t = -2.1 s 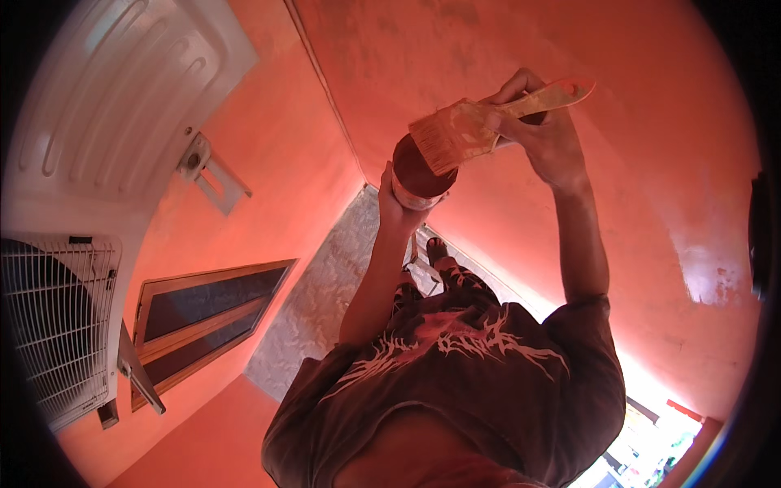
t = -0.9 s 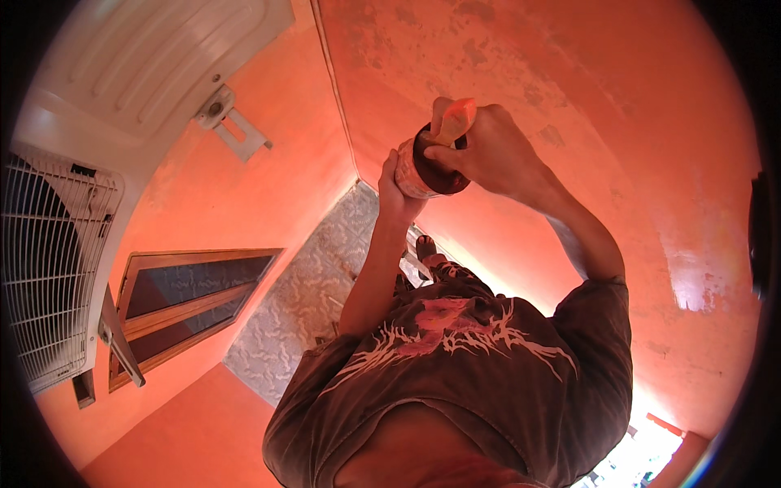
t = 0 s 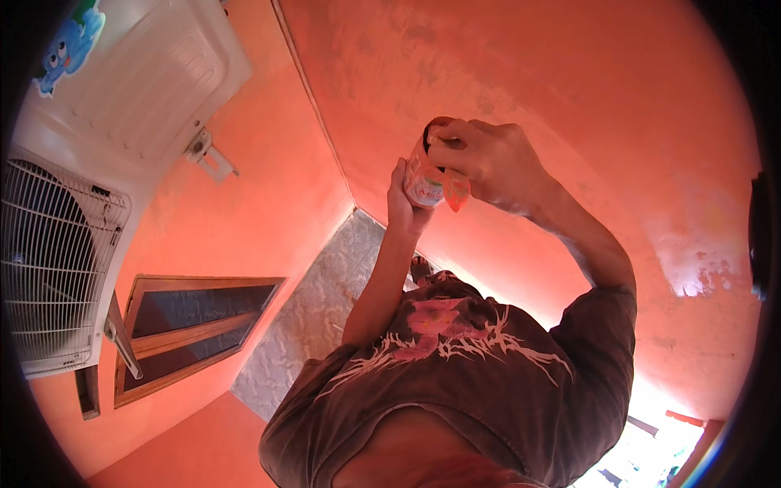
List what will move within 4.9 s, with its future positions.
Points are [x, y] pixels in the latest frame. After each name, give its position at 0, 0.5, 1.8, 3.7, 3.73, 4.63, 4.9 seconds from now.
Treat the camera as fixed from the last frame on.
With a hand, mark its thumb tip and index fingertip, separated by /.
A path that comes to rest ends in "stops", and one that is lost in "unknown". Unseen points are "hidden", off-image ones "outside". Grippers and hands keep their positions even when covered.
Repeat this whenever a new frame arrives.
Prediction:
wide paintbrush with red-tipped yellow handle: [449, 165] [514, 122] [457, 150] [537, 138] [539, 142] [565, 151] [524, 106]
small open paint can with label: [426, 171] [435, 160] [446, 178] [363, 171] stops
left hand: [398, 160]/[423, 148] [391, 148]/[417, 137] [413, 158]/[433, 148] [337, 171]/[358, 160] [337, 171]/[359, 160] [342, 173]/[363, 163] [343, 172]/[364, 163]
right hand: [454, 165]/[437, 156] [505, 121]/[512, 115] [465, 151]/[458, 127] [534, 135]/[537, 126] [531, 133]/[533, 124] [558, 135]/[559, 131] [518, 98]/[520, 88]

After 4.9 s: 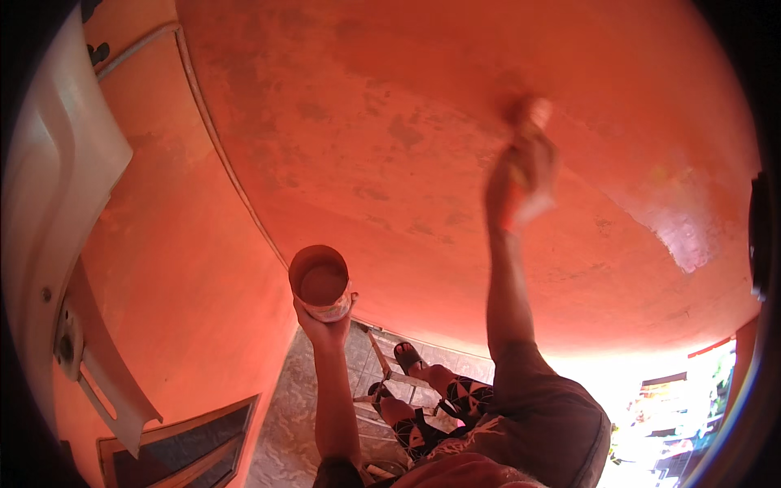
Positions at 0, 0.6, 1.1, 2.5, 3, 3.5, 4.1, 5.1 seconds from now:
wide paintbrush with red-tipped yellow handle: [527, 152] [625, 212] [297, 69] [546, 157] [372, 80] [524, 175] [588, 235] [642, 300]
small open paint can with label: [321, 283] [324, 276] [314, 280] [319, 271] [311, 278] [322, 276] [316, 270] [322, 260]
left hand: [293, 289]/[316, 270] [295, 281]/[319, 264] [287, 286]/[310, 268] [291, 276]/[316, 258] [291, 283]/[315, 265] [296, 281]/[320, 264] [296, 270]/[321, 255] [315, 255]/[344, 244]
right hand: [516, 143]/[520, 130] [614, 195]/[614, 189] [312, 60]/[296, 33] [548, 143]/[546, 128] [377, 77]/[374, 48] [524, 174]/[531, 160] [582, 224]/[581, 218] [640, 294]/[640, 291]

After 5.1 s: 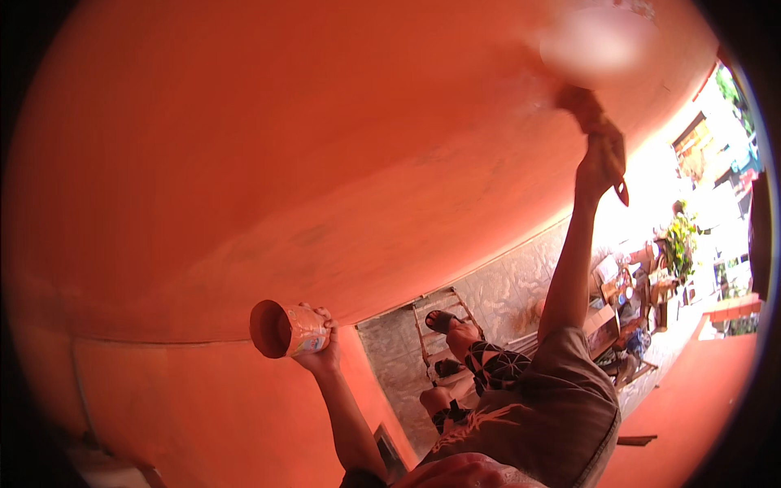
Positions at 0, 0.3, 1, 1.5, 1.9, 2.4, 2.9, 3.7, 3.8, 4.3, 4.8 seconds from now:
wide paintbrush with red-tipped yellow handle: [603, 134] [476, 167] [596, 131] [533, 136] [547, 128] [415, 209] [457, 160] [610, 98] [583, 131] [482, 150] [393, 281]
small open paint can with label: [290, 329] [289, 318] [295, 308] [297, 309] [295, 308] [309, 340] [321, 353] [289, 345] [298, 337] [309, 319] [300, 335]
left hand: [282, 331]/[296, 304] [281, 314]/[298, 291] [287, 306]/[306, 286] [290, 303]/[312, 286] [288, 306]/[310, 288] [297, 345]/[312, 320] [308, 363]/[315, 336] [267, 369]/[283, 332] [273, 362]/[290, 326] [286, 342]/[298, 310] [277, 358]/[289, 323]
right hand: [596, 130]/[592, 126] [462, 173]/[465, 153] [593, 130]/[588, 124] [525, 143]/[520, 134] [545, 124]/[541, 123] [412, 215]/[418, 216] [473, 164]/[478, 155] [653, 150]/[645, 115] [623, 170]/[625, 134] [504, 184]/[519, 149] [403, 332]/[445, 233]

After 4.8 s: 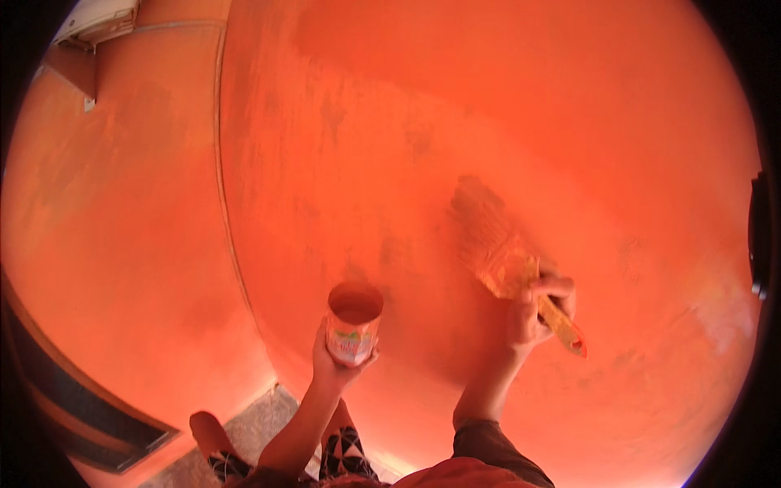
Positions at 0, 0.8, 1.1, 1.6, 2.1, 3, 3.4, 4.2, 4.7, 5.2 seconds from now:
wide paintbrush with red-tipped yellow handle: [525, 283] [499, 258] [488, 254] [463, 234] [467, 208] [475, 228] [464, 262] [404, 371] [384, 378] [385, 365]
small open paint can with label: [353, 325] [339, 320] [343, 319] [341, 317] [356, 314] [363, 321] [380, 333] [378, 397] [370, 404] [375, 392]
left hand: [324, 317]/[355, 313] [318, 319]/[348, 311] [321, 319]/[351, 311] [325, 314]/[356, 309] [336, 309]/[367, 311] [352, 311]/[379, 316] [360, 311]/[390, 319] [365, 364]/[393, 376] [361, 370]/[383, 379] [357, 358]/[386, 368]
right hand: [524, 289]/[537, 287] [489, 249]/[503, 249] [479, 253]/[491, 252] [454, 228]/[463, 228] [462, 203]/[468, 201] [476, 225]/[481, 221] [470, 258]/[479, 237] [388, 374]/[396, 370] [377, 384]/[383, 376] [379, 375]/[377, 361]

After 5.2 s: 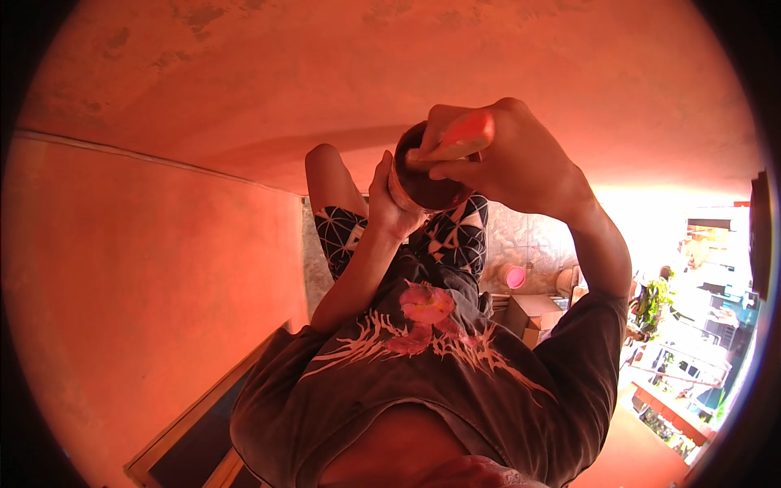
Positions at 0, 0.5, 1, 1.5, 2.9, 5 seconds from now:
wide paintbrush with red-tipped yellow handle: [439, 150] [463, 148] [467, 155] [495, 115] [469, 111] hidden
small open paint can with label: [431, 172] [434, 156] [434, 146] [432, 149] [450, 152] [395, 59]
left hand: [384, 146]/[424, 136] [382, 144]/[431, 126] [391, 134]/[433, 122] [383, 135]/[423, 124] [408, 137]/[437, 123] [362, 64]/[407, 52]
right hand: [441, 168]/[426, 151] [464, 159]/[435, 136] [468, 164]/[449, 139] [481, 117]/[491, 103] [478, 111]/[468, 94] unknown

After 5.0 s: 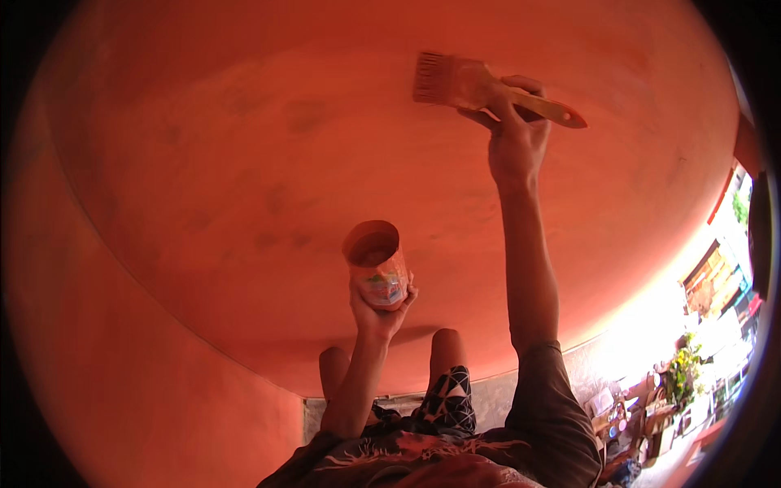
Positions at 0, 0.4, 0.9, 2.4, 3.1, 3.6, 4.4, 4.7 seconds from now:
wide paintbrush with red-tipped yellow handle: [498, 91] [524, 128] [596, 145] [544, 113] [534, 101] [652, 128] [649, 127] [579, 110]
small open paint can with label: [377, 265] [385, 260] [383, 263] [377, 261] [366, 266] [374, 269] [363, 273] [361, 276]
left hand: [354, 270]/[385, 258] [364, 262]/[396, 254] [361, 265]/[389, 256] [359, 263]/[384, 255] [360, 268]/[381, 258] [363, 270]/[384, 259] [353, 276]/[374, 265] [350, 279]/[371, 269]
right hand: [495, 87]/[501, 81] [522, 124]/[530, 119] [588, 138]/[589, 136] [532, 117]/[532, 112] [545, 96]/[539, 91] [640, 118]/[642, 121] [642, 114]/[643, 121] [573, 106]/[571, 101]

